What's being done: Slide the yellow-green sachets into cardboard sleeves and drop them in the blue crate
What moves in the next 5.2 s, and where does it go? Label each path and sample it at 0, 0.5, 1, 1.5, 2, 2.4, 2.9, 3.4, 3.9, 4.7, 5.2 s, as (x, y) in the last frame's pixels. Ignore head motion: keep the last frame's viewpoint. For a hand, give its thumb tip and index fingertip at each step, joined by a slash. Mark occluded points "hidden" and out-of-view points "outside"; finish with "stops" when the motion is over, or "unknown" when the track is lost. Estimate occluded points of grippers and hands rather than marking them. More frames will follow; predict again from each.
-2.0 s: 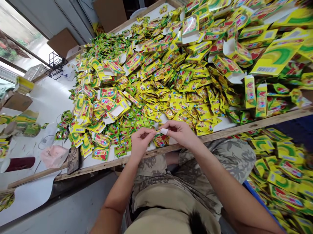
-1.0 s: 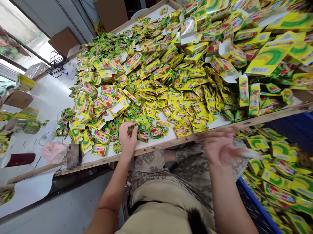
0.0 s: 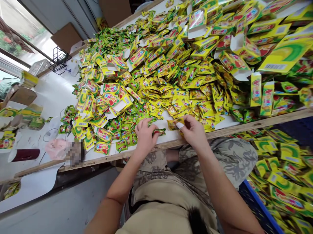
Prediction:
yellow-green cardboard sleeve: (120, 105) (120, 105) (120, 105) (120, 105) (117, 101) (168, 127) (170, 132) (167, 129) (164, 132) stops
bunch of yellow and green sachets: (158, 131) (161, 128) (164, 132) (176, 131) (179, 128) (194, 116) (180, 122) (172, 120) (164, 121) stops
left hand: (159, 132)/(158, 130) (154, 126)/(153, 126) (166, 134)/(162, 129) (113, 112)/(115, 96) (122, 113)/(113, 100) (175, 135)/(164, 122) (175, 137)/(166, 126) (173, 133)/(165, 126) (170, 130)/(165, 123) (171, 132)/(168, 124) (166, 124)/(167, 125)
right hand: (176, 124)/(178, 124) (165, 131)/(174, 129) (164, 137)/(165, 124) (173, 129)/(175, 127) (176, 127)/(178, 124) (192, 117)/(196, 112) (183, 125)/(184, 124) (177, 120)/(168, 115) (169, 118)/(168, 120) (176, 119)/(166, 122) (173, 120)/(167, 122)

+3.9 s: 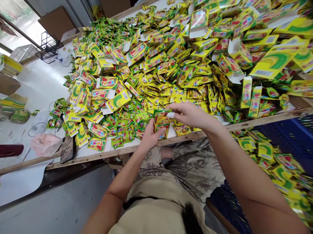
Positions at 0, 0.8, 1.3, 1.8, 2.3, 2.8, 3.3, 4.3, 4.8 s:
yellow-green cardboard sleeve: (161, 129) (163, 131) (163, 130) (163, 130) (165, 129) stops
left hand: (168, 128)/(163, 120) (169, 129)/(166, 121) (164, 121)/(165, 123) (163, 122)/(166, 118) (172, 130)/(169, 120) (171, 130)/(168, 120) (165, 120)/(163, 118) (168, 128)/(167, 123) (166, 125)/(162, 120)
right hand: (167, 116)/(166, 118) (174, 117)/(164, 119) (171, 118)/(165, 119) (171, 123)/(164, 124) (176, 122)/(167, 122) (171, 120)/(173, 119) (166, 118)/(169, 117) (170, 125)/(170, 123) (169, 127)/(168, 119)

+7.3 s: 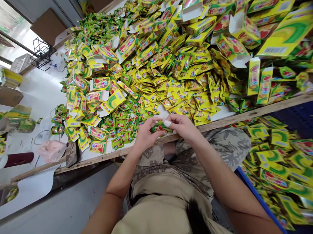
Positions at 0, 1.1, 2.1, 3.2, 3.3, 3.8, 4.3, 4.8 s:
yellow-green cardboard sleeve: (113, 101) (113, 101) (113, 101) (163, 121) (162, 119) (171, 126) (161, 130) (165, 123)
bunch of yellow and green sachets: (160, 127) (159, 125) (164, 125) (186, 121) (183, 123) (204, 103) (176, 118) (175, 106)
left hand: (167, 132)/(162, 121) (157, 119)/(158, 122) (154, 121)/(158, 119) (168, 122)/(153, 107) (166, 121)/(154, 105) (172, 126)/(168, 118) (162, 125)/(168, 120) (173, 126)/(169, 119)
right hand: (165, 120)/(170, 123) (174, 122)/(173, 125) (161, 128)/(161, 125) (181, 123)/(178, 116) (180, 126)/(175, 122) (196, 106)/(196, 99) (169, 121)/(170, 114) (179, 108)/(170, 106)

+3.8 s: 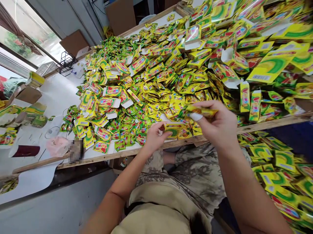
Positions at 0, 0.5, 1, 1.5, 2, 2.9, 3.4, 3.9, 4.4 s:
yellow-green cardboard sleeve: (171, 131) (162, 133) (166, 128) (164, 131) (162, 134) (161, 133) (161, 135) (164, 134) (165, 133)
bunch of yellow and green sachets: (200, 112) (176, 125) (176, 114) (166, 118) (163, 124) stops
left hand: (172, 132)/(169, 125) (163, 129)/(169, 127) (173, 131)/(170, 125) (169, 130)/(168, 122) (168, 132)/(165, 124) (162, 129)/(159, 125) (160, 129)/(160, 128) (164, 129)/(163, 129) (166, 128)/(163, 128)
right hand: (192, 114)/(193, 108) (170, 126)/(171, 121) (179, 116)/(172, 114) (172, 117)/(168, 118) (167, 121)/(160, 123) (167, 121)/(169, 121) (171, 116)/(169, 117) (171, 118)/(165, 120) (169, 119)/(167, 122)

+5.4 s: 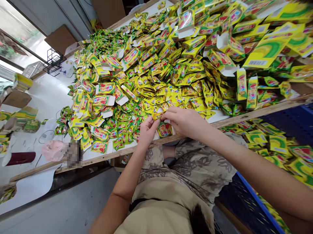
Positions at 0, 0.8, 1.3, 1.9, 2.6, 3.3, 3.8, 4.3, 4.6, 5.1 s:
left hand: (162, 120)/(162, 118) (171, 127)/(166, 112) (171, 128)/(166, 112) (170, 130)/(166, 119) (170, 129)/(164, 122) (165, 117)/(164, 116) (162, 118)/(163, 116) (160, 119)/(159, 118) (160, 122)/(157, 120) (156, 121)/(155, 118)
right hand: (170, 118)/(163, 119) (172, 119)/(170, 125) (169, 124)/(166, 128) (169, 123)/(163, 125) (172, 114)/(164, 112) (170, 120)/(170, 115) (166, 119)/(167, 115) (163, 121)/(164, 117) (163, 121)/(162, 118) (163, 118)/(166, 120)

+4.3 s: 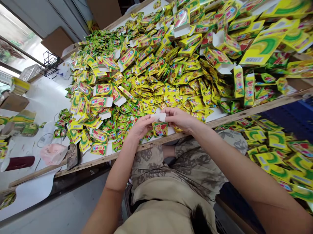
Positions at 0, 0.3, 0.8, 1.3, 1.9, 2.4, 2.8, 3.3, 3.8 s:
yellow-green cardboard sleeve: (160, 127) (161, 127) (160, 124) (161, 125) (163, 129) (161, 127) (172, 125) hidden hidden
left hand: (157, 119)/(157, 118) (157, 123)/(155, 120) (154, 121)/(153, 118) (156, 120)/(152, 116) (156, 126)/(155, 123) (154, 128)/(156, 125) (173, 127)/(168, 118) (146, 130)/(141, 124) (148, 133)/(145, 129)
right hand: (161, 121)/(161, 117) (160, 121)/(160, 118) (161, 118)/(163, 120) (161, 118)/(160, 118) (164, 123)/(159, 122) (162, 125)/(158, 123) (174, 124)/(167, 116) (256, 129)/(251, 115) (180, 105)/(170, 103)

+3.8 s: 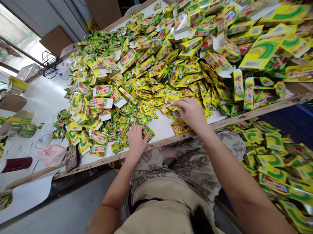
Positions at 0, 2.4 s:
blue plastic crate: (274, 159) outside
right hand: (181, 107)/(171, 106) (263, 186)/(269, 181)

